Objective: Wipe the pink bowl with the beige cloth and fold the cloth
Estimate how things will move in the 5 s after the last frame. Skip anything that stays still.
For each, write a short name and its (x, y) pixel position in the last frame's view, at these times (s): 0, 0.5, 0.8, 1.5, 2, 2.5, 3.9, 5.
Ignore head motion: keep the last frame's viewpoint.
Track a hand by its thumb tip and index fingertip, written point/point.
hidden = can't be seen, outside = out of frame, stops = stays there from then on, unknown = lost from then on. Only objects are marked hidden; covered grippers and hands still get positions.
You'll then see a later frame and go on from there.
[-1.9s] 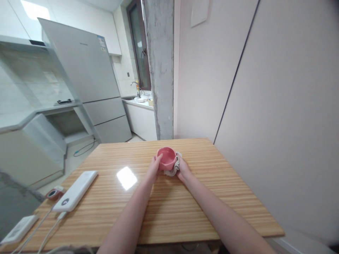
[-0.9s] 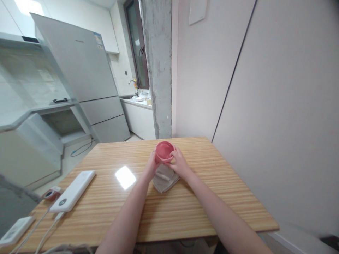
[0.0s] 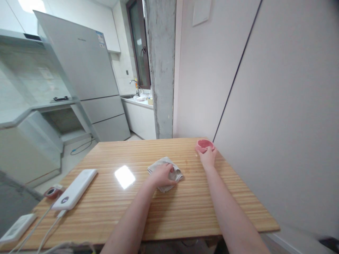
beige cloth: (165, 174) (164, 171) (167, 170) (164, 161) (164, 161) (166, 160) (161, 161) (172, 169)
left hand: (176, 182)/(173, 174) (165, 158)/(167, 162) (165, 158)/(166, 159) (143, 161)/(142, 160) (144, 160)/(143, 156) (143, 160)/(144, 156) (147, 153)/(147, 151) (154, 151)/(156, 158)
right hand: (198, 149)/(204, 147) (173, 156)/(174, 156) (169, 166)/(170, 156) (185, 159)/(182, 153) (183, 161)/(180, 152) (185, 157)/(184, 152) (170, 165)/(172, 158) (167, 171)/(173, 171)

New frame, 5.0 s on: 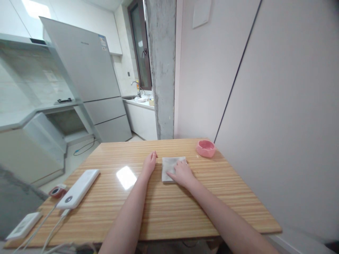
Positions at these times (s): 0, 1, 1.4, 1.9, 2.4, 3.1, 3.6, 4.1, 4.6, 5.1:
pink bowl: (206, 148) (206, 148) (206, 148) (206, 148) (206, 148) (205, 146) (170, 151) (126, 150) (116, 156) (118, 157)
beige cloth: (173, 169) (224, 177) (224, 177) (224, 177) (224, 177) (224, 177) (224, 177) (224, 177) (199, 178) (172, 180)
left hand: (155, 152)/(157, 158) (166, 163)/(170, 164) (166, 165)/(170, 165) (166, 165)/(170, 166) (167, 164)/(170, 167) (162, 164)/(165, 167) (165, 162)/(166, 153) (132, 155)/(128, 155) (124, 159)/(118, 159) (159, 172)/(157, 155)
right hand: (168, 172)/(174, 171) (160, 160)/(157, 160) (161, 161)/(159, 161) (161, 162)/(158, 161) (161, 161)/(158, 160) (200, 148)/(205, 146) (171, 160)/(171, 156) (184, 158)/(186, 151) unknown

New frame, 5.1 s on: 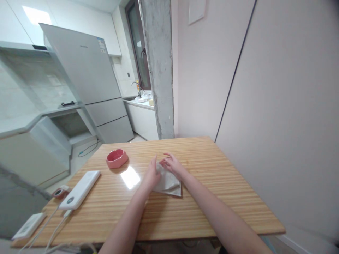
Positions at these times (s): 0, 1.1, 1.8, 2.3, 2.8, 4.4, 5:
pink bowl: (117, 159) (117, 159) (117, 159) (123, 153) (166, 157) stops
beige cloth: (168, 181) (103, 187) (103, 187) (103, 187) (103, 187) (139, 178) (186, 144)
left hand: (159, 173)/(156, 156) (171, 160)/(174, 160) (149, 150)/(149, 148) (133, 156)/(132, 154) (168, 165)/(168, 165) (133, 169)/(131, 169) (157, 152)/(156, 152)
right hand: (164, 158)/(164, 155) (169, 154)/(167, 154) (170, 154)/(167, 155) (174, 151)/(171, 155) (174, 151)/(172, 151) (173, 151)/(174, 145) (188, 143)/(185, 140)

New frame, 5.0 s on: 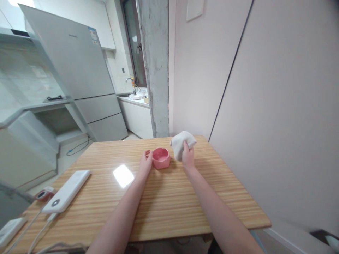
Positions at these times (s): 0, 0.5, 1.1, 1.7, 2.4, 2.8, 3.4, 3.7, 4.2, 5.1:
pink bowl: (161, 158) (158, 155) (155, 152) (157, 151) stops
beige cloth: (182, 144) (162, 158) (158, 158) (159, 158) (161, 158) (162, 159) (165, 156) (163, 159) stops
right hand: (183, 143)/(181, 140) (162, 168)/(160, 164) (156, 167)/(152, 160) unknown

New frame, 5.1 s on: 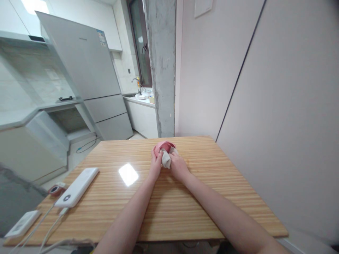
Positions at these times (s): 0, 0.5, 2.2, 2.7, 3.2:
pink bowl: (164, 148) (165, 148) (167, 149) (162, 150) (162, 155)
beige cloth: (167, 157) hidden (168, 157) (166, 161) (170, 151)

